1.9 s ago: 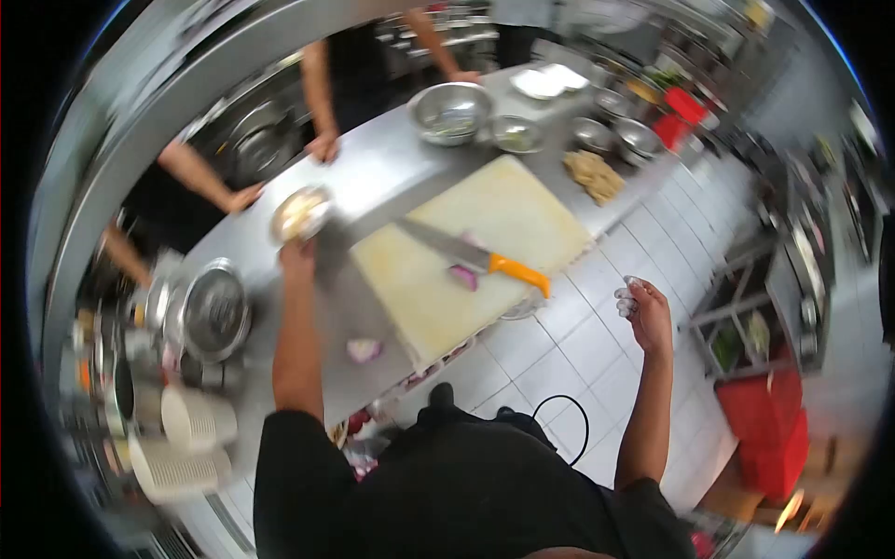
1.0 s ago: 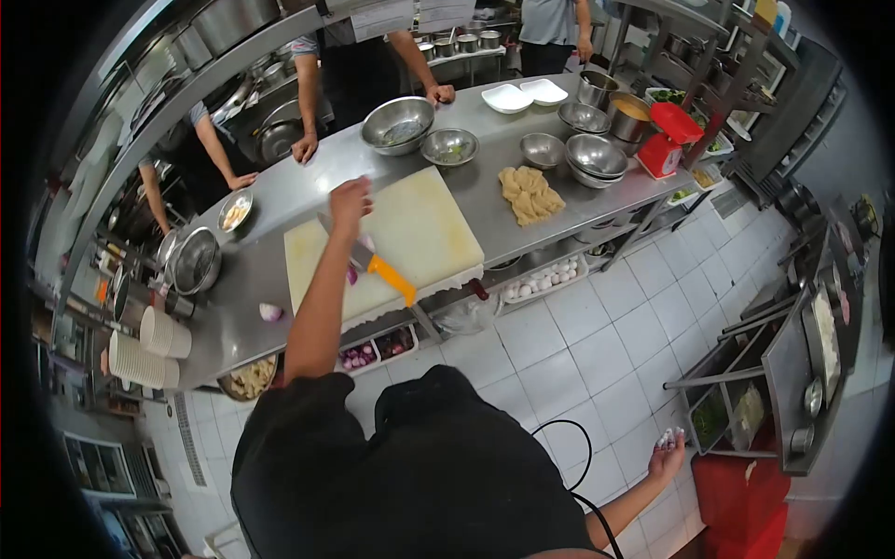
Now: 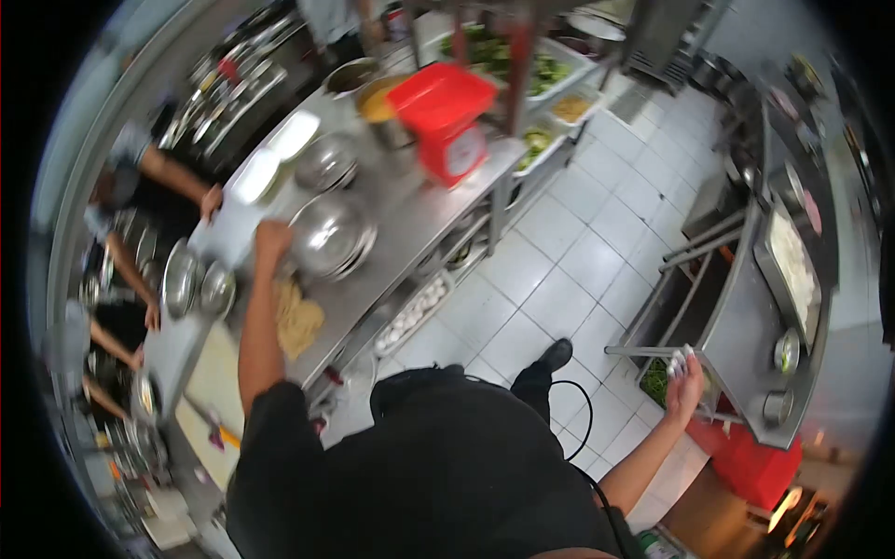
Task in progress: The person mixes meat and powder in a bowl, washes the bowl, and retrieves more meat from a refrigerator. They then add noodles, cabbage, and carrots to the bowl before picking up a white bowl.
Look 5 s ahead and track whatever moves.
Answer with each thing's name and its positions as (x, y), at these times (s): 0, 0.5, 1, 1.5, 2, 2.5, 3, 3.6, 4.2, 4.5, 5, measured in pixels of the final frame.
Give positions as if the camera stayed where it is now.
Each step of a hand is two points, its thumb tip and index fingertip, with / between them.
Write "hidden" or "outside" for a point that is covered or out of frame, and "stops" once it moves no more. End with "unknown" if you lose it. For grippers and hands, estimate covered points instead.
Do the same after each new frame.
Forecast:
steel mixing bowl: (330, 232) (299, 160) (675, 84) (716, 71) (701, 34) (727, 41) (780, 91) (797, 139) (789, 145) (786, 117) (741, 49)
left hand: (284, 230)/(277, 238) (229, 219)/(223, 216) (659, 67)/(657, 63) (713, 54)/(712, 51) (696, 21)/(696, 18) (722, 31)/(722, 29) (777, 80)/(778, 79) (802, 132)/(805, 134) (792, 132)/(793, 135) (792, 116)/(793, 117) (744, 47)/(741, 45)
right hand: (693, 353)/(688, 346) (733, 162)/(729, 162) (737, 103)/(734, 104) (775, 118)/(773, 119) (782, 99)/(784, 106) (806, 137)/(810, 148) (804, 138)/(803, 138) (811, 127)/(809, 127) (806, 136)/(806, 138) (815, 159)/(817, 161) (776, 88)/(776, 90)

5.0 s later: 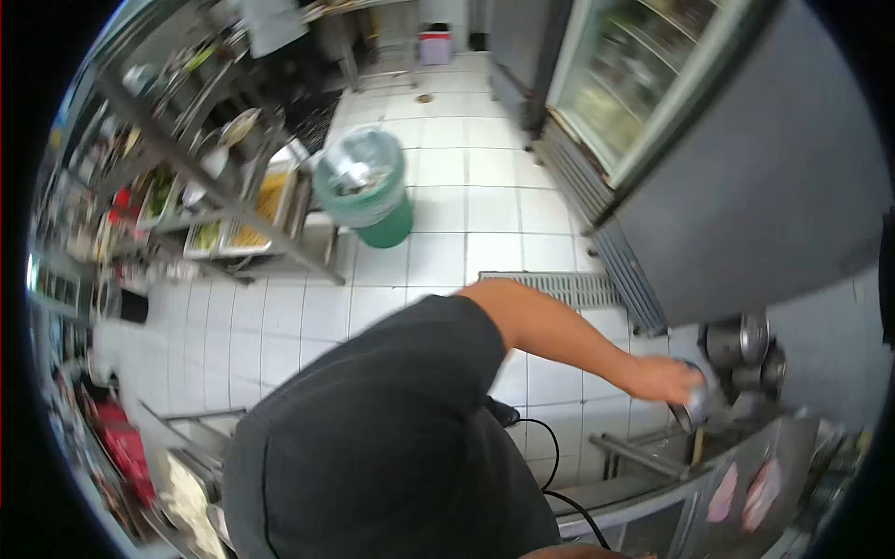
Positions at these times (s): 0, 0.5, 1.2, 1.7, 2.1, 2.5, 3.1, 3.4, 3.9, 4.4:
steel mixing bowl: (687, 394) (264, 267) (168, 338) (158, 305) (163, 274) (169, 269) (175, 260) (184, 263) (204, 266) (193, 257)
large handful of yellow noodles: hidden hidden hidden hidden hidden hidden hidden hidden (199, 229) (143, 215)
left hand: (676, 405)/(685, 392) (261, 281)/(259, 263) (170, 359)/(166, 362) (155, 322)/(150, 325) (157, 290)/(153, 291) (162, 284)/(159, 284) (168, 274)/(165, 273) (178, 274)/(175, 273) (199, 277)/(198, 275) (191, 269)/(188, 268)
right hand: (668, 527)/(673, 526) (494, 259)/(497, 246) (255, 238)/(262, 228) (240, 240)/(258, 230) (260, 233)/(275, 225) (272, 233)/(284, 227) (268, 229)/(277, 222) (253, 226)/(260, 221) (199, 227)/(201, 220) (140, 212)/(142, 204)

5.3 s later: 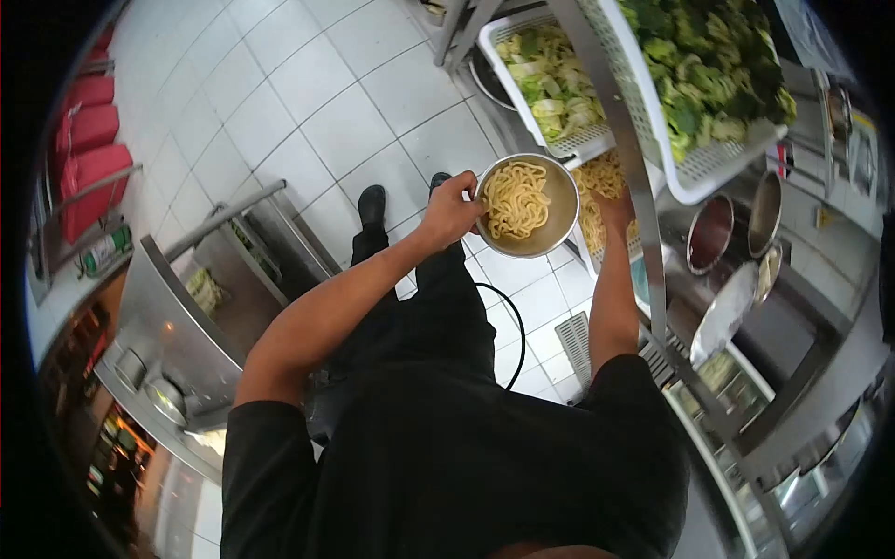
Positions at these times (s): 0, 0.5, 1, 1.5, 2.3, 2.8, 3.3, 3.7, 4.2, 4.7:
steel mixing bowl: (526, 204) (511, 205) (528, 243) (552, 250) (495, 203) (514, 194) (515, 181) (500, 174) (507, 208) (522, 230)
large handful of yellow noodles: (515, 200) (499, 200) (517, 237) (540, 245) (484, 196) (504, 188) (505, 177) (489, 170) (498, 203) (513, 224)
few yellow noodle strands: hidden hidden (615, 283) (707, 364) (518, 175) (541, 173) hidden hidden hidden hidden
small bunch of yellow noodles: hidden hidden hidden hidden hidden hidden hidden hidden (613, 240) (683, 306)
left hand: (486, 207)/(477, 201) (474, 207)/(462, 204) (491, 233)/(482, 228) (510, 244)/(504, 233) (451, 196)/(440, 188) (472, 182)/(467, 173) (476, 178)/(470, 171) (461, 176)/(450, 174) (467, 202)/(462, 200) (480, 219)/(476, 214)
right hand: (588, 194)/(617, 182) (614, 216)/(619, 213) (628, 281)/(628, 275) (713, 390)/(723, 370) (598, 183)/(600, 185) (573, 171)/(565, 172) (607, 153)/(620, 148) (599, 182)/(603, 178) (609, 250)/(617, 241) (686, 325)/(694, 322)

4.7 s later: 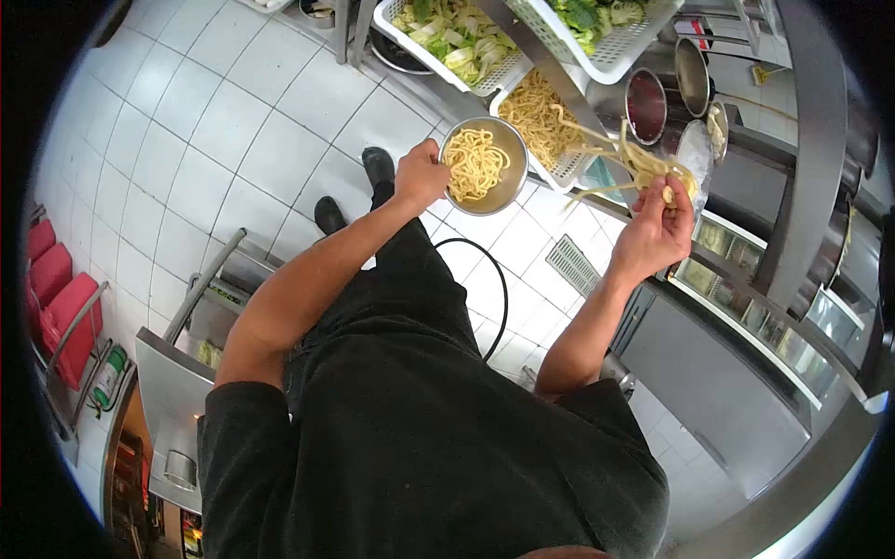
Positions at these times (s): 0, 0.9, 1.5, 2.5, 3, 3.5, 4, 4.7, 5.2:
steel mixing bowl: (482, 165) (469, 148) (471, 167) (539, 172) (512, 137) (421, 136) (371, 106) (399, 71) (426, 66)
large handful of yellow noodles: (473, 164) (457, 146) (461, 166) (531, 172) (503, 137) (419, 138) (367, 108) (397, 73) hidden
few yellow noodle strands: hidden hidden hidden (720, 209) (558, 156) hidden hidden hidden hidden
handful of chopped cabbage: hidden hidden hidden hidden hidden hidden (437, 11) (482, 50) (411, 55)
left hand: (442, 170)/(437, 168) (426, 159)/(421, 157) (432, 176)/(427, 172) (501, 169)/(499, 167) (469, 143)/(464, 137) (381, 156)/(367, 153) (344, 138)/(332, 141) (367, 97)/(358, 97) (380, 90)/(379, 87)
right hand: (658, 182)/(665, 177) (569, 148)/(573, 145) (570, 136)/(577, 139) (751, 230)/(761, 220) (561, 153)/(560, 138) (476, 64)/(503, 52) (438, 30)/(465, 13) (514, 56)/(527, 50) (415, 62)/(422, 43)

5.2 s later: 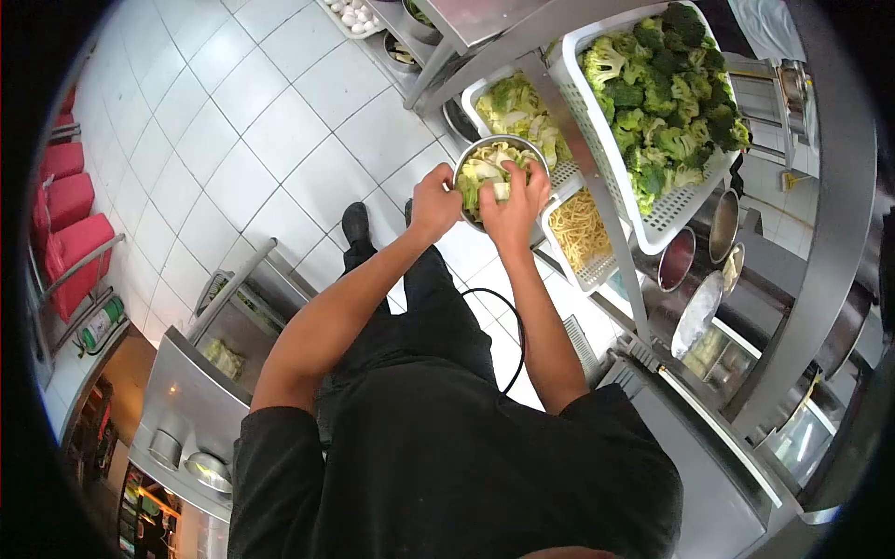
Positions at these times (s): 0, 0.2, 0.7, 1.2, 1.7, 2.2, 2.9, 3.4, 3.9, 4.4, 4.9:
steel mixing bowl: (501, 182) (500, 200) (548, 273) (641, 338) (678, 341) (677, 308) (665, 313) (690, 325) (675, 321) (676, 322) (670, 314)
handful of chopped cabbage: (492, 173) (490, 189) (547, 270) (638, 333) (675, 336) (673, 303) (662, 308) (688, 320) (670, 316) (670, 318) (665, 308)
pale sliced mushroom strips: hidden hidden hidden hidden hidden (677, 331) (665, 339) (689, 346) (679, 341) (679, 343) (672, 336)
left hand: (454, 193)/(454, 191) (448, 212)/(450, 206) (473, 280)/(481, 277) (559, 356)/(572, 357) (629, 350)/(636, 343) (630, 322)/(633, 297) (616, 324)/(621, 304) (650, 337)/(658, 317) (617, 331)/(627, 325) (623, 329)/(633, 319) (615, 319)/(626, 305)
right hand: (495, 182)/(505, 164) (485, 200)/(494, 179) (731, 270)/(738, 262) (724, 216)/(731, 211) (750, 244)/(756, 237) (732, 302)/(751, 278) (742, 230)/(749, 227) (758, 295)/(758, 277) (740, 271)/(743, 272) (734, 272)/(737, 272) (750, 316)/(751, 303)

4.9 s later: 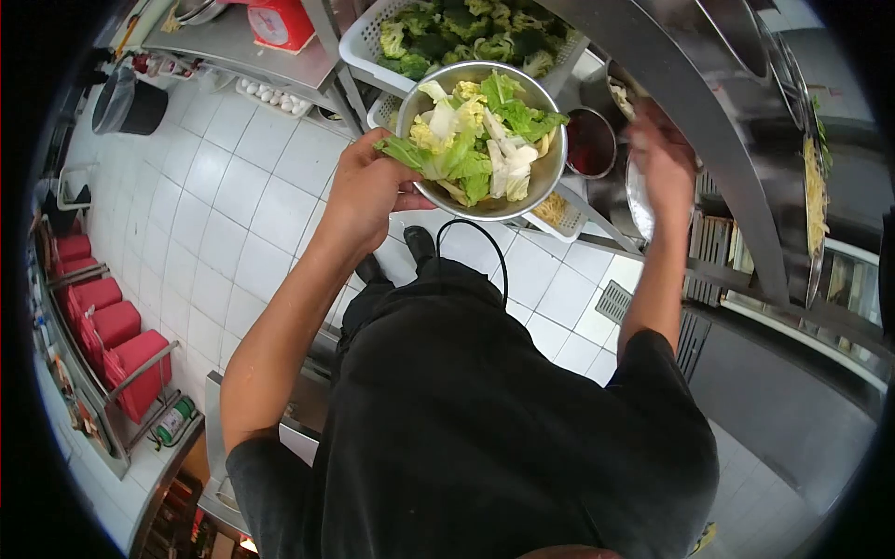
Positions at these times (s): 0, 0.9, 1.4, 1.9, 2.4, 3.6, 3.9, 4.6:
steel mixing bowl: (481, 140) (479, 153) (464, 150) (438, 139) (438, 134) (427, 84) outside hidden
handful of chopped cabbage: (468, 137) (458, 152) (444, 152) (423, 151) (420, 147) (411, 82) outside hidden
pale sliced mushroom strips: (509, 159) (498, 175) (487, 163) (460, 141) (466, 140) (445, 101) hidden hidden
white button mushroom pieces: (636, 134) (515, 145) (494, 133) (454, 111) (458, 112) (452, 75) hidden hidden
handful of carrot sticks: hidden hidden hidden hidden hidden (482, 71) outside hidden
left hand: (414, 165)/(419, 152) (401, 178)/(405, 170) (403, 194)/(404, 185) (409, 202)/(403, 190) (407, 202)/(405, 196) (377, 102)/(374, 97) (301, 11)/(310, 2) unknown
right hand: (638, 112)/(638, 104) (717, 130)/(708, 125) (689, 133)/(686, 128) (492, 83)/(487, 73) (489, 37)/(497, 33) (462, 67)/(464, 61) outside unknown

